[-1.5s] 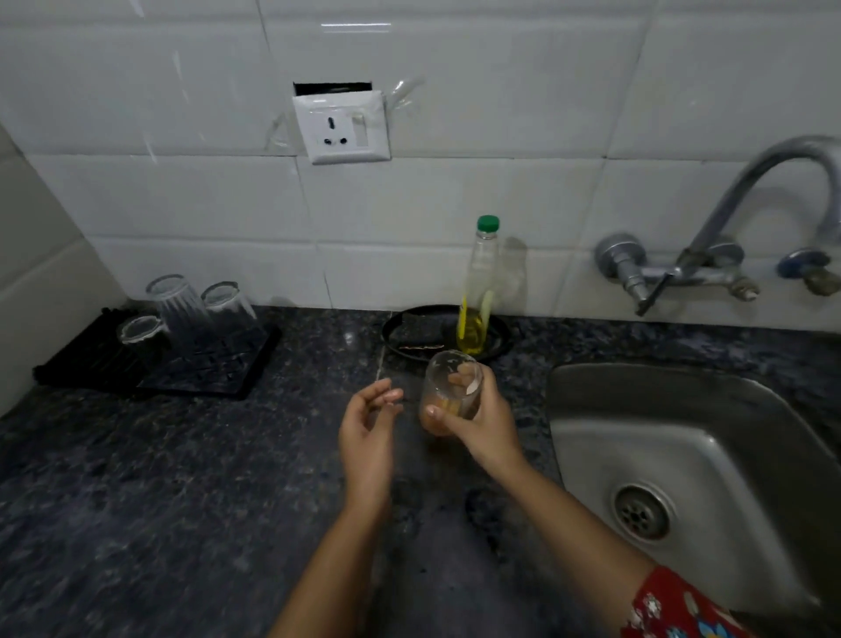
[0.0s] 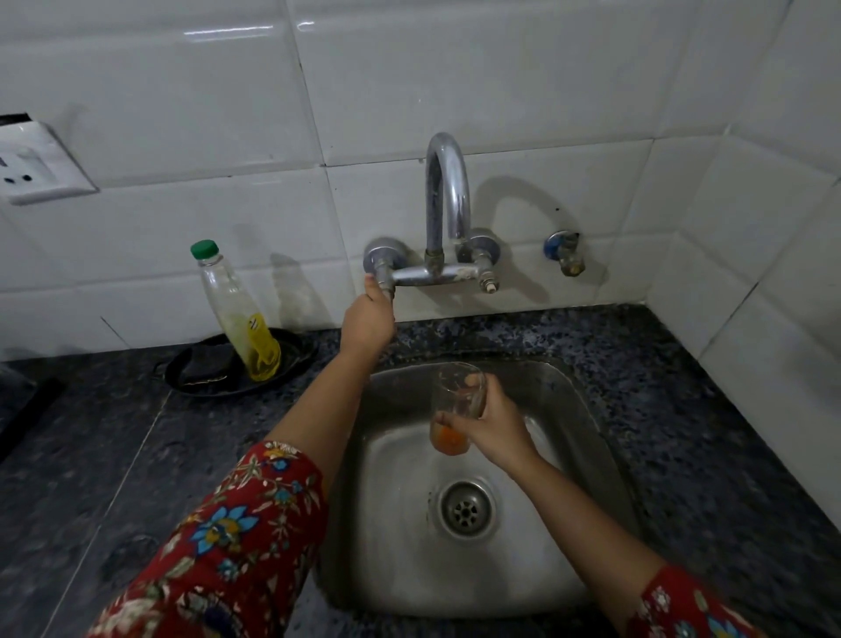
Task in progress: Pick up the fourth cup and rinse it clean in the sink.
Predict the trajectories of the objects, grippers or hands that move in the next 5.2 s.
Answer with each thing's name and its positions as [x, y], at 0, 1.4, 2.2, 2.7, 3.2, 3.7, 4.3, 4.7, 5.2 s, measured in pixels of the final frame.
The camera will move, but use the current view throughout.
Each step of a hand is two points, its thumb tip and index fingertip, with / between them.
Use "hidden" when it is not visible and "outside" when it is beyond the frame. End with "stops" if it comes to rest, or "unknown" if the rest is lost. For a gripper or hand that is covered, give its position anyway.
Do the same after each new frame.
clear drinking glass: [455, 409] [447, 422] [450, 426] [446, 431] [408, 458] [455, 416] [451, 435] [449, 424] [452, 423]
left hand: [371, 274]/[390, 305] [462, 446]/[459, 407] [462, 459]/[458, 413] [444, 470]/[443, 414] [386, 461]/[396, 421] [462, 451]/[462, 408] [448, 478]/[468, 428] [457, 462]/[463, 415] [460, 460]/[460, 413]
right hand: [435, 416]/[462, 383] [454, 451]/[446, 443] [481, 433]/[469, 438] [435, 461]/[437, 470] [458, 478]/[443, 471] [472, 428]/[462, 432] [475, 452]/[456, 445] [474, 437]/[466, 438] [473, 440]/[454, 446]

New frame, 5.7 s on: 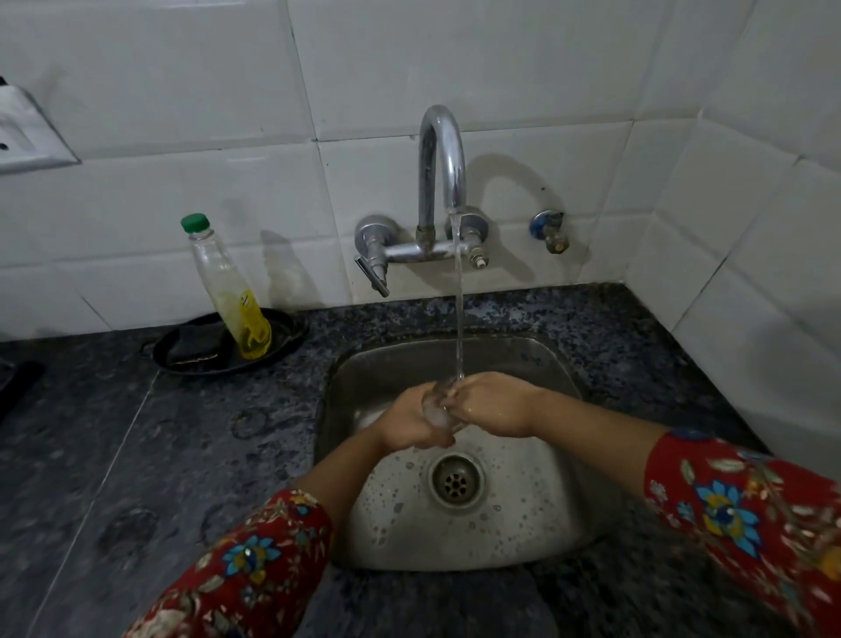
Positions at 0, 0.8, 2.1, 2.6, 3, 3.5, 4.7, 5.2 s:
clear drinking glass: [443, 405] [426, 428] [439, 396] [444, 384] [446, 391] [441, 397] [450, 370] [440, 368]
left hand: [456, 447]/[452, 403] [427, 454]/[426, 403] [468, 409]/[461, 381] [475, 392]/[460, 353] [477, 402]/[463, 364] [474, 396]/[468, 370] [431, 336]/[463, 354] [448, 347]/[459, 360]
right hand: [466, 416]/[447, 416] [458, 412]/[440, 418] [441, 356]/[449, 371] [446, 329]/[450, 350] [447, 339]/[451, 359] [447, 339]/[449, 364] [457, 383]/[462, 333] [434, 404]/[437, 400]

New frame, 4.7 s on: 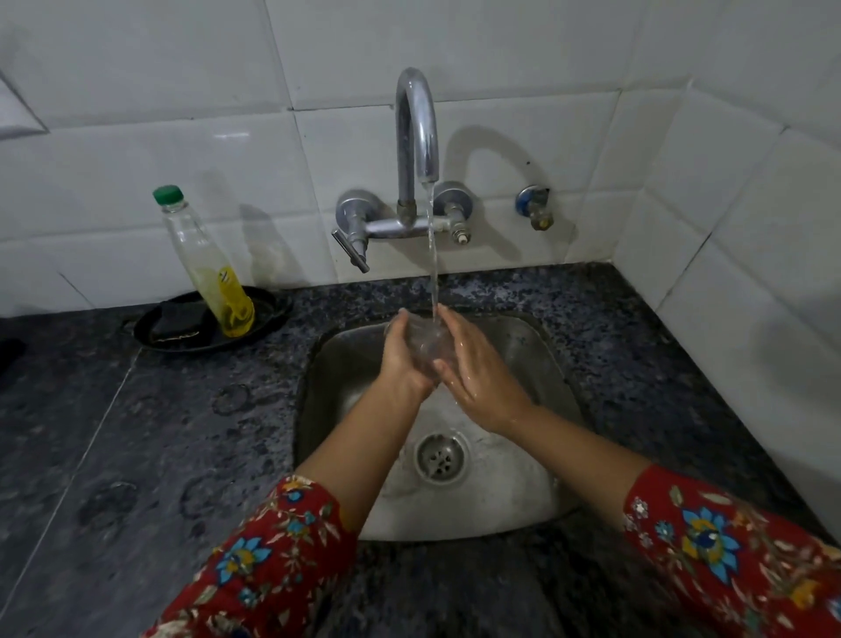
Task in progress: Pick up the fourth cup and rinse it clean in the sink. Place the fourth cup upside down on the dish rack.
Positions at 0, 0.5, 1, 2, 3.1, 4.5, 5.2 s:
clear drinking glass: [428, 346] [418, 344] [441, 371] [434, 377] [453, 360] [91, 353] outside
left hand: [410, 313]/[443, 331] [428, 323]/[438, 337] [450, 323]/[453, 338] [388, 267]/[335, 234] [400, 353]/[402, 337] outside outside
right hand: [433, 358]/[440, 309] [412, 380]/[415, 376] [420, 392]/[419, 381] [412, 410]/[415, 361] [447, 371]/[477, 327] [95, 327]/[94, 354] outside

